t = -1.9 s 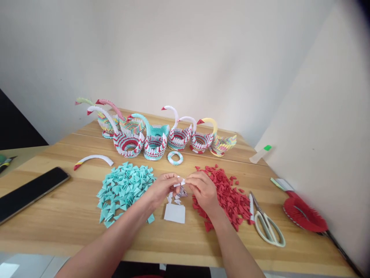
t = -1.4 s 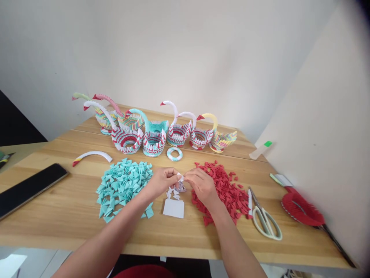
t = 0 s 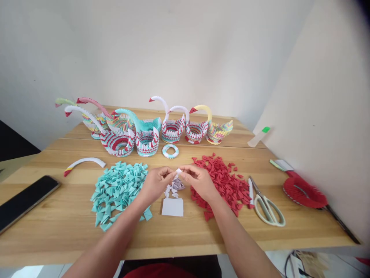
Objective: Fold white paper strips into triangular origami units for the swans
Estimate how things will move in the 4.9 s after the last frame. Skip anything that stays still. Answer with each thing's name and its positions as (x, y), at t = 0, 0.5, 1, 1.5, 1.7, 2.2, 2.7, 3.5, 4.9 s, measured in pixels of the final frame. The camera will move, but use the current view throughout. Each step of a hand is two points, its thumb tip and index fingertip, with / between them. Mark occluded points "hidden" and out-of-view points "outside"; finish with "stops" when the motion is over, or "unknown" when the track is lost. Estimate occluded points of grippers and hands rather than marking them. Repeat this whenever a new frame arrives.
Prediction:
small white paper strip: (179, 171) (182, 176) (180, 177) (183, 176) (183, 178) (180, 177) stops
left hand: (177, 173)/(173, 182) (181, 180)/(181, 183) (184, 179)/(178, 186) (180, 177)/(180, 182) (180, 177)/(180, 183) (180, 177)/(178, 181) (180, 175)/(176, 180) (183, 175)/(177, 180) (184, 176)/(180, 182)
right hand: (180, 174)/(178, 171) (184, 172)/(187, 179) (182, 175)/(184, 180) (184, 171)/(188, 178) (183, 172)/(187, 179) (183, 174)/(185, 181) (180, 174)/(182, 178) (183, 172)/(184, 179) (182, 172)/(185, 178)

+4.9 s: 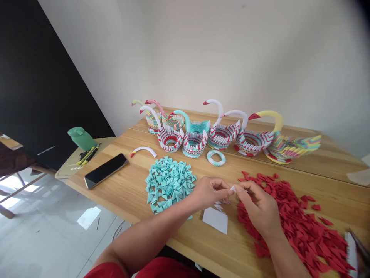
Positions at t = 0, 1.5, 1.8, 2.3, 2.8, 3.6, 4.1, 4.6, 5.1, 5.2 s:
small white paper strip: (233, 188) (237, 192) (244, 191) (234, 189) (236, 192) (231, 193) (235, 191) (233, 190) (229, 186) (230, 187)
left hand: (238, 192)/(230, 196) (253, 250)/(272, 258) (235, 191)/(238, 182) (233, 190)/(233, 193) (235, 192)/(232, 193) (227, 198)/(227, 202) (230, 194)/(228, 198) (229, 190)/(228, 193) (225, 186)/(224, 191) (226, 187)/(225, 193)
right hand: (235, 187)/(237, 194) (235, 190)/(234, 196) (248, 190)/(247, 192) (237, 190)/(236, 194) (236, 189)/(235, 197) (233, 192)/(233, 199) (236, 189)/(232, 193) (237, 187)/(236, 197) (234, 185)/(230, 188) (234, 185)/(230, 189)

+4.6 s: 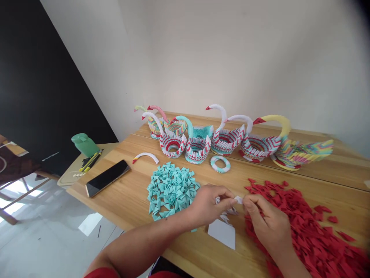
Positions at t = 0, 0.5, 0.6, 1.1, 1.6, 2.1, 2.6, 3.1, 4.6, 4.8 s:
small white paper strip: (239, 200) (235, 196) (236, 197) (233, 194) (233, 196) (233, 196) (233, 197) (233, 196) (226, 195) (230, 194)
left hand: (235, 200)/(234, 203) (231, 196)/(230, 202) (232, 197)/(230, 203) (229, 195)/(228, 199) (234, 199)/(227, 194) (228, 196)/(231, 192) (233, 199)/(235, 198) (231, 198)/(230, 199) (222, 195)/(229, 192) (225, 193)/(227, 189)
right hand: (243, 198)/(243, 208) (240, 195)/(236, 198) (240, 195)/(236, 199) (238, 198)/(232, 194) (238, 199)/(232, 195) (237, 198)/(232, 196) (236, 198)/(231, 198) (237, 196)/(232, 196) (235, 198)/(229, 196) (237, 195)/(228, 191)

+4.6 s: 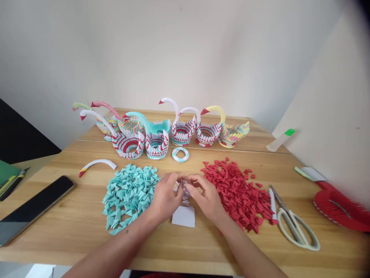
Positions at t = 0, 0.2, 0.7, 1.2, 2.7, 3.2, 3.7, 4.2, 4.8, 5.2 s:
left hand: (180, 183)/(186, 178) (183, 180)/(183, 176) (182, 182)/(187, 177) (186, 183)/(192, 179) (182, 180)/(185, 184) (185, 181)/(185, 192) (184, 179)/(185, 186) stops

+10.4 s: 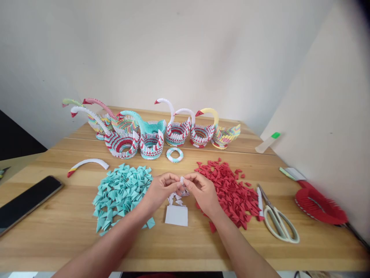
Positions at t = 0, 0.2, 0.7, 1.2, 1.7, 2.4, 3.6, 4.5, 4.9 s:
scissors with cream handles: (276, 217) (276, 217) (276, 217) (276, 217) (276, 217) (276, 217) (223, 216) (204, 209) (211, 216)
left hand: (185, 183)/(181, 182) (181, 180)/(179, 183) (180, 183)/(182, 177) (181, 183)/(183, 187) (182, 184)/(182, 186) (181, 180)/(182, 181) (177, 175)/(179, 178) (181, 179)/(184, 180) (175, 174)/(178, 176)
right hand: (184, 181)/(183, 181) (185, 182)/(179, 183) (186, 182)/(182, 181) (185, 183)/(183, 185) (189, 183)/(185, 184) (180, 182)/(179, 184) (230, 222)/(220, 201) (211, 217)/(202, 201) (210, 217)/(201, 205)

